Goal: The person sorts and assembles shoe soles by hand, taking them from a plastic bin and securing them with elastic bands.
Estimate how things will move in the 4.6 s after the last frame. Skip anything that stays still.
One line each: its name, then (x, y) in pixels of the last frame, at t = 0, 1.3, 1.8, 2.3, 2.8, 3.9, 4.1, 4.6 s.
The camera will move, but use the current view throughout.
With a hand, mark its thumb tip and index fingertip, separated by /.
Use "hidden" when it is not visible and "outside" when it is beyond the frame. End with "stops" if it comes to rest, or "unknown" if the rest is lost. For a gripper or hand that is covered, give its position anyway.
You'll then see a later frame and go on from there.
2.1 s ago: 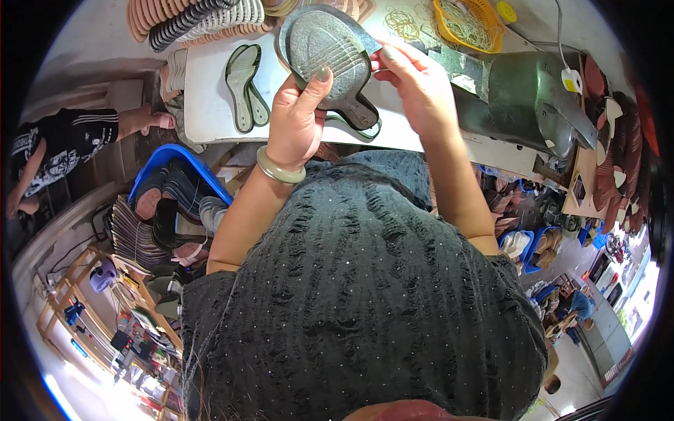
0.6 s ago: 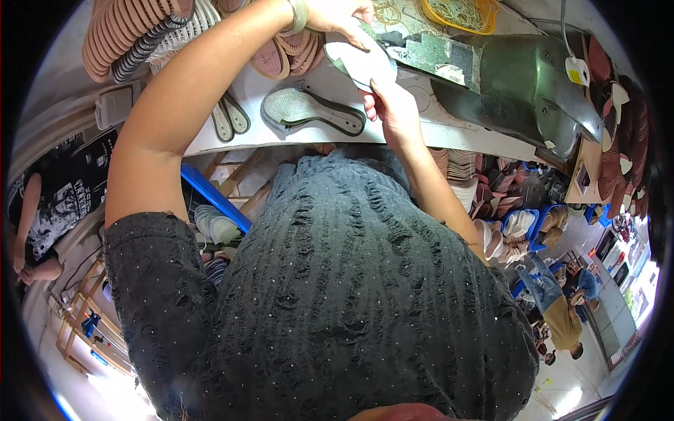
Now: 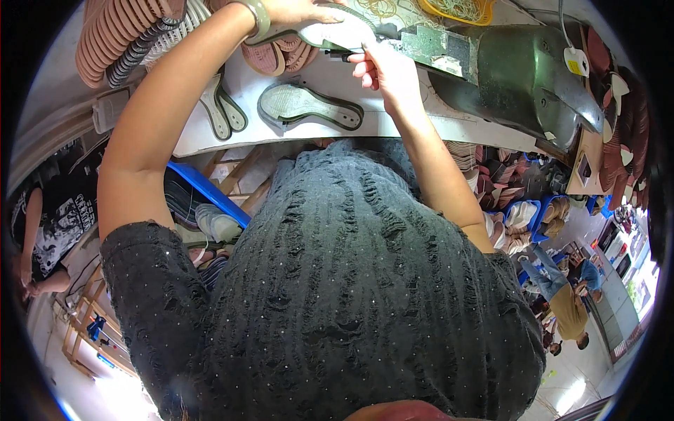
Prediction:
olive green shoe sole: (337, 32) (226, 96) (194, 116) stops
olive green shoe sole: (309, 105) (300, 103) (289, 87) (278, 72) (270, 86) (346, 66) (354, 55) (336, 36)
left hand: (349, 21)/(361, 15) (215, 63)/(215, 59) (216, 94)/(221, 88) (232, 83)/(264, 66) (251, 84)/(264, 64) (346, 52)/(335, 34) (359, 42)/(368, 24) (353, 24)/(367, 19)
right hand: (367, 45)/(352, 58) (328, 119)/(334, 88) (316, 115)/(323, 83) (302, 111)/(312, 73) (321, 83)/(317, 60) (358, 80)/(350, 89) (362, 70)/(349, 83) (360, 48)/(350, 61)

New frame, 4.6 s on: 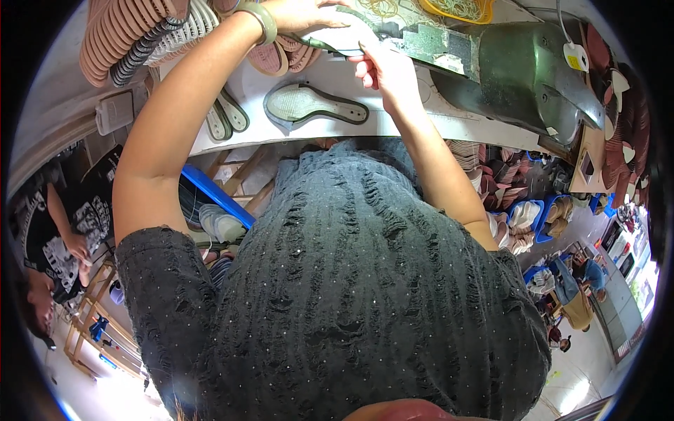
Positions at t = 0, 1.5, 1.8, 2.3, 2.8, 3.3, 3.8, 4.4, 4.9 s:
olive green shoe sole: (339, 35) (258, 84) (226, 126) (220, 121) (221, 93) (214, 88) stops
olive green shoe sole: (314, 104) (314, 104) (314, 104) (305, 99) (315, 90) (301, 88) (293, 76) (282, 90) (307, 79)
left hand: (357, 23)/(369, 18) (246, 70)/(266, 68) (210, 103)/(244, 75) (201, 103)/(225, 86) (210, 80)/(190, 82) (281, 109)/(270, 98) (292, 93)/(294, 87) (246, 88)/(265, 70) (240, 86)/(300, 70)
right hand: (363, 46)/(353, 60) (283, 122)/(284, 100) (289, 111)/(290, 96) (337, 114)/(333, 85) (335, 110)/(338, 91) (320, 96)/(296, 111) (314, 104)/(316, 87) (316, 113)/(309, 90) (327, 110)/(316, 90)

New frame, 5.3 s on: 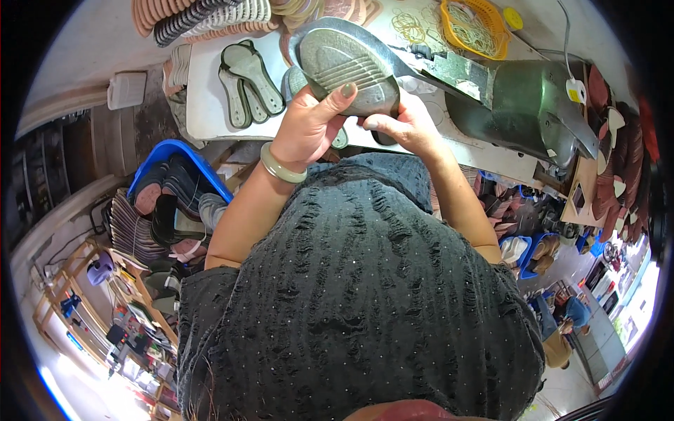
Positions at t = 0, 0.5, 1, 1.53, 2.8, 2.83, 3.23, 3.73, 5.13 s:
olive green shoe sole: (345, 74) (352, 73) (374, 99) (393, 68) (384, 78) (383, 78) (383, 72) (230, 74) (249, 64)
olive green shoe sole: (300, 89) (300, 89) (300, 89) (300, 89) (300, 89) (300, 89) (300, 89) (312, 102) (328, 70)
left hand: (346, 79)/(360, 75) (355, 74)/(364, 66) (374, 95)/(369, 85) (394, 56)/(396, 43) (393, 59)/(376, 44) (391, 58)/(373, 44) (386, 45)/(368, 32) (233, 63)/(212, 59) (323, 69)/(335, 61)
right hand: (369, 116)/(368, 93) (378, 81)/(387, 64) (409, 97)/(399, 91) (398, 83)/(391, 93) (369, 104)/(367, 94) (372, 102)/(369, 94) (388, 88)/(382, 91) (318, 108)/(327, 103) (374, 76)/(368, 59)

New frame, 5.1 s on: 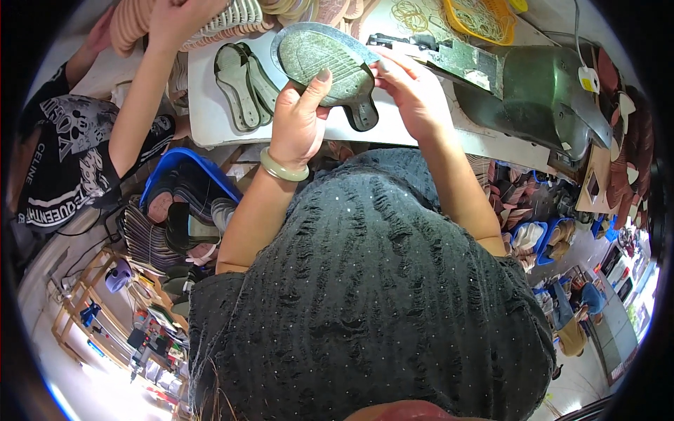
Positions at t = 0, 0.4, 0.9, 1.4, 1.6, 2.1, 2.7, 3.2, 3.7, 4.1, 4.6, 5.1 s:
olive green shoe sole: (327, 72) (355, 73) (400, 73) (421, 44) (415, 30) (392, 56) (400, 64) (250, 82) (253, 85) hidden hidden hidden
stack of olive green soles: (245, 86) (245, 86) (245, 86) (245, 86) (245, 86) (245, 86) (245, 86) (245, 86) (259, 95) (279, 96) (275, 89) (243, 104)
left hand: (323, 70)/(335, 60) (340, 73)/(347, 65) (383, 72)/(376, 57) (403, 41)/(412, 31) (402, 32)/(412, 28) (388, 44)/(382, 30) (390, 26)/outside (222, 86)/(215, 88) (272, 84)/(255, 79) (303, 88)/(275, 73) (295, 99)/(260, 90) (271, 104)/(264, 92)
right hand: (378, 73)/(370, 54) (362, 95)/(374, 72) (399, 92)/(391, 104) (404, 74)/(391, 81) (405, 60)/(393, 69) (407, 67)/(390, 74) (392, 84)/(388, 89) (277, 97)/(281, 93) (277, 97)/(276, 77) (301, 114)/(303, 90) (378, 109)/(375, 100) (424, 108)/(424, 108)

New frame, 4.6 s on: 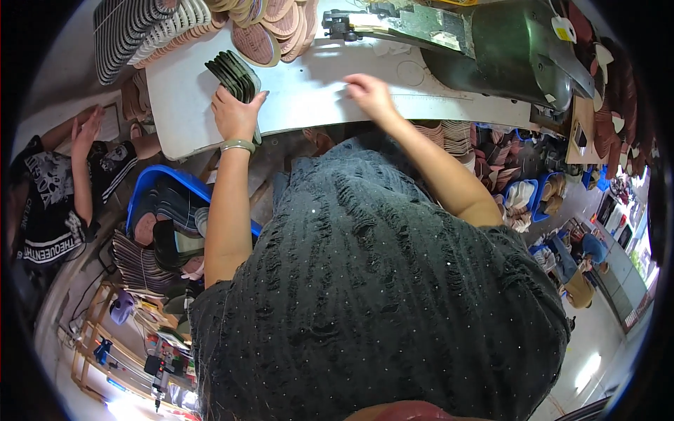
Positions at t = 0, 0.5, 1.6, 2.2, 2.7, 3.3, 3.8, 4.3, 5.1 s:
stack of olive green soles: (238, 86) (211, 103) (178, 139) (212, 158) (209, 58) (212, 88) (196, 99) stops
bundle of olive soles with blue-edged toe flaps: (177, 244) (177, 244) (177, 244) (177, 244) (177, 244) (181, 257) (184, 230) (207, 121) (301, 91)
pale elastic band: hidden (395, 81) (261, 160) (205, 157) (212, 63) (223, 90) (209, 103) stops
pale elastic band: hidden hidden hidden hidden hidden (213, 254) (205, 223) (336, 144) hidden
left hand: (262, 93)/(225, 90) (237, 102)/(227, 91) (216, 135)/(191, 141) (193, 160)/(203, 143) (222, 235)/(214, 242) (193, 250)/(188, 258) (171, 221)/(176, 189) (179, 130)/(208, 91) (311, 110)/(309, 107)
right hand: (349, 89)/(345, 80) (397, 82)/(397, 81) (262, 149)/(236, 142) (272, 136)/(252, 98) (223, 84)/(225, 47) (237, 107)/(225, 68) (219, 213)/(198, 217) (338, 146)/(340, 145) (335, 104)/(333, 76)

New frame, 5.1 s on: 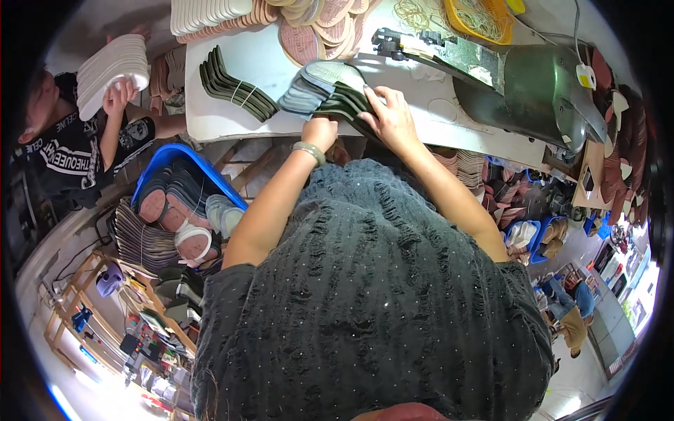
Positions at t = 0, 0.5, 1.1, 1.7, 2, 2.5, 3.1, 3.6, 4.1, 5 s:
bundle of olive soles with blue-edged toe flaps: (332, 98) (334, 101) (375, 96) stops
olive green shoe sole: (342, 80) (341, 82) (346, 62) (391, 60) (392, 79) (398, 56) (380, 24) (361, 50) (384, 68) (337, 79)
left hand: (337, 119)/(335, 115) (339, 113)/(349, 120) (305, 62)/(336, 51) (356, 53)/(368, 58) (392, 48)/(381, 50) (405, 39)/(418, 30) (389, 12)/(392, 8) (370, 36)/(371, 20) (391, 50)/(373, 29) (326, 62)/(315, 50)
right hand: (363, 115)/(366, 88) (364, 115)/(369, 83) (343, 123)/(358, 79) (381, 117)/(392, 96) (419, 96)/(408, 106) (408, 80)/(392, 94) (401, 50)/(390, 61) (404, 49)/(397, 63) (380, 93)/(384, 98) (372, 47)/(350, 48)

